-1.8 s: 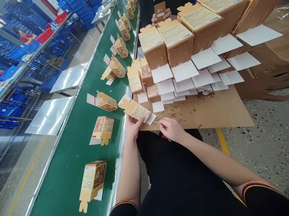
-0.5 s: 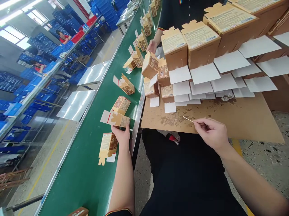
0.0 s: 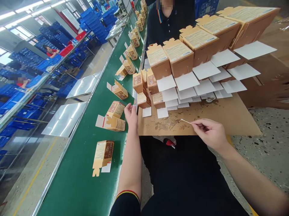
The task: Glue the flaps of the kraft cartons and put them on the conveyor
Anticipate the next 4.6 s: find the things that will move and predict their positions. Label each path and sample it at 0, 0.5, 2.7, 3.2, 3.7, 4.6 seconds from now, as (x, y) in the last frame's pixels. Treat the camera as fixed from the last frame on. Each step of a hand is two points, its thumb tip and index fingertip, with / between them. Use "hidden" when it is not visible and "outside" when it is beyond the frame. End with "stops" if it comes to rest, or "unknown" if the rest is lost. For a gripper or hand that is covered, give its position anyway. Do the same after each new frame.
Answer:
thin glue stick: (186, 122) (217, 100) (181, 124) (186, 120) (197, 115) (215, 97)
kraft carton: (144, 100) (142, 111) (128, 129) (108, 131) stops
kraft carton: (138, 82) (138, 82) (138, 82) (138, 82) (125, 102) (140, 118)
left hand: (134, 106)/(131, 105) (138, 115)/(135, 116) (141, 130)/(127, 127) (123, 134)/(103, 138) (124, 110)/(122, 112) (137, 121)/(138, 121)
right hand: (192, 124)/(192, 128) (215, 101)/(221, 108) (186, 126)/(184, 130) (192, 123)/(190, 126) (203, 119)/(202, 120) (217, 101)/(219, 105)

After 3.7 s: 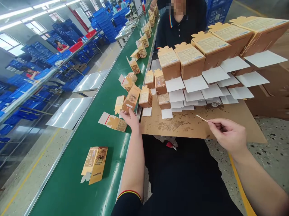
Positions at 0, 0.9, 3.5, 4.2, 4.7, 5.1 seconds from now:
thin glue stick: (202, 118) (220, 102) (177, 125) (222, 104) (163, 133) (177, 126)
kraft carton: (131, 100) (145, 117) (127, 96) stops
kraft carton: (149, 79) (149, 79) (147, 81) (145, 117) (147, 116) (153, 121)
left hand: (129, 108)/(126, 109) (140, 119)/(141, 120) (144, 82)/(140, 84) (150, 126)/(145, 118) (156, 125)/(146, 117) (161, 130)/(147, 123)
right hand: (208, 123)/(206, 124) (223, 106)/(224, 110) (185, 129)/(180, 132) (223, 108)/(223, 112) (168, 135)/(169, 141) (183, 130)/(180, 133)

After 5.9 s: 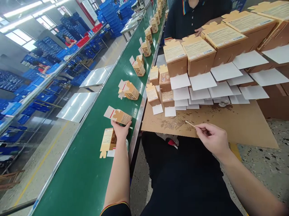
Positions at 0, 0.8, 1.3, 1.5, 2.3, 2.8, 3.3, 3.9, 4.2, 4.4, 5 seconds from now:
thin glue stick: (191, 124) (224, 115) (230, 105) (200, 115) (179, 123) (186, 124) (193, 123) (201, 121) (225, 122) (237, 113) (230, 104)
kraft carton: (120, 116) (143, 68) stops
kraft carton: (153, 95) (144, 100) (150, 112) (153, 112) (155, 114) (154, 116) (113, 126) (119, 115) stops
kraft carton: (165, 77) (165, 77) (165, 77) (165, 77) (165, 77) (165, 77) (165, 77) (163, 80) (161, 95) (153, 112) (151, 115)
left hand: (131, 122)/(114, 118) (145, 104)/(144, 102) (157, 119)/(148, 111) (159, 121)/(149, 112) (163, 123)/(151, 115) (158, 124)/(146, 117) (124, 130)/(103, 130) (164, 95)/(160, 92) (151, 112)/(147, 108) (148, 128)/(138, 121) (155, 122)/(146, 111)
right hand: (197, 128)/(195, 132) (229, 120)/(228, 121) (228, 105)/(234, 113) (205, 120)/(201, 121) (184, 126)/(182, 130) (192, 128)/(189, 131) (198, 127)/(197, 130) (207, 126)/(206, 129) (232, 127)/(229, 127) (243, 121)/(240, 119) (237, 111)/(235, 113)

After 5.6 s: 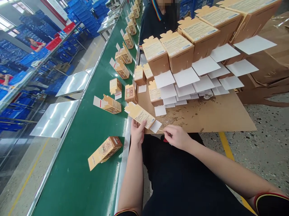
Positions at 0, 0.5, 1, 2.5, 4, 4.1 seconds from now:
thin glue stick: (161, 131) (171, 122) (174, 122) (219, 101) (158, 131) (161, 128)
kraft carton: (141, 115) (147, 120) (147, 121) (117, 83) stops
kraft carton: (131, 93) (131, 93) (131, 93) (139, 111) (137, 117) (139, 118)
left hand: (145, 120)/(139, 116) (156, 129)/(142, 120) (158, 127)/(146, 120) (138, 133)/(141, 124) (145, 121)/(138, 116) (147, 123)/(139, 117)
right hand: (166, 132)/(167, 137) (177, 125)/(175, 128) (181, 125)/(179, 129) (226, 108)/(223, 108) (163, 133)/(165, 139) (167, 130)/(167, 136)

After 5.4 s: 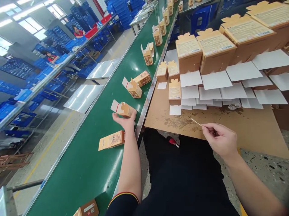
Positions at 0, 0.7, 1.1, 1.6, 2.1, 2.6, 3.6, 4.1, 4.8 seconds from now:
thin glue stick: (196, 122) (230, 122) (237, 107) (178, 122) (178, 116) (190, 122) (208, 124) (210, 129) (234, 109)
kraft carton: (125, 110) (150, 56) stops
kraft carton: (175, 91) (168, 96) (160, 100) (159, 103) (162, 106) (164, 106) (138, 81) stops
kraft carton: (162, 71) (162, 71) (162, 71) (162, 71) (162, 71) (162, 71) (162, 71) (162, 71) (159, 96)
left hand: (134, 112)/(114, 113) (163, 103)/(162, 101) (159, 108)/(152, 100) (162, 111)/(154, 103) (165, 115)/(155, 106) (168, 117)/(158, 107) (136, 126)/(117, 123) (167, 96)/(167, 89) (159, 97)/(158, 98)
right hand: (203, 127)/(201, 130) (236, 128)/(234, 130) (233, 106)/(242, 115) (185, 126)/(183, 130) (182, 120)/(180, 124) (196, 126)/(193, 129) (211, 128)/(212, 130) (214, 133)/(214, 136) (238, 113)/(241, 117)

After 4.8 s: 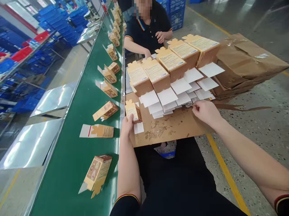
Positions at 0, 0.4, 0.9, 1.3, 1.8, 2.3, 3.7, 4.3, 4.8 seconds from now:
thin glue stick: (191, 106) (175, 126) (155, 135) (164, 130) (168, 134) (169, 129) (164, 136) (153, 139) (160, 136)
kraft carton: (133, 112) (131, 125) (133, 126) (141, 128) (142, 128) (92, 168) (93, 144) stops
kraft carton: (136, 88) (136, 88) (136, 88) (136, 88) (136, 88) (136, 88) (139, 118) (132, 129) (138, 132)
left hand: (133, 113)/(132, 113) (136, 127)/(132, 122) (141, 130)/(132, 124) (152, 133)/(139, 128) (153, 132)/(142, 128) (109, 164)/(81, 177) (138, 116)/(137, 116) (140, 130)/(130, 126) (149, 134)/(135, 129)
right hand: (194, 108)/(196, 110) (182, 127)/(180, 129) (160, 136)/(160, 141) (170, 133)/(168, 137) (173, 136)/(173, 140) (175, 130)/(174, 133) (169, 138)/(168, 141) (157, 140)/(158, 145) (166, 138)/(166, 143)

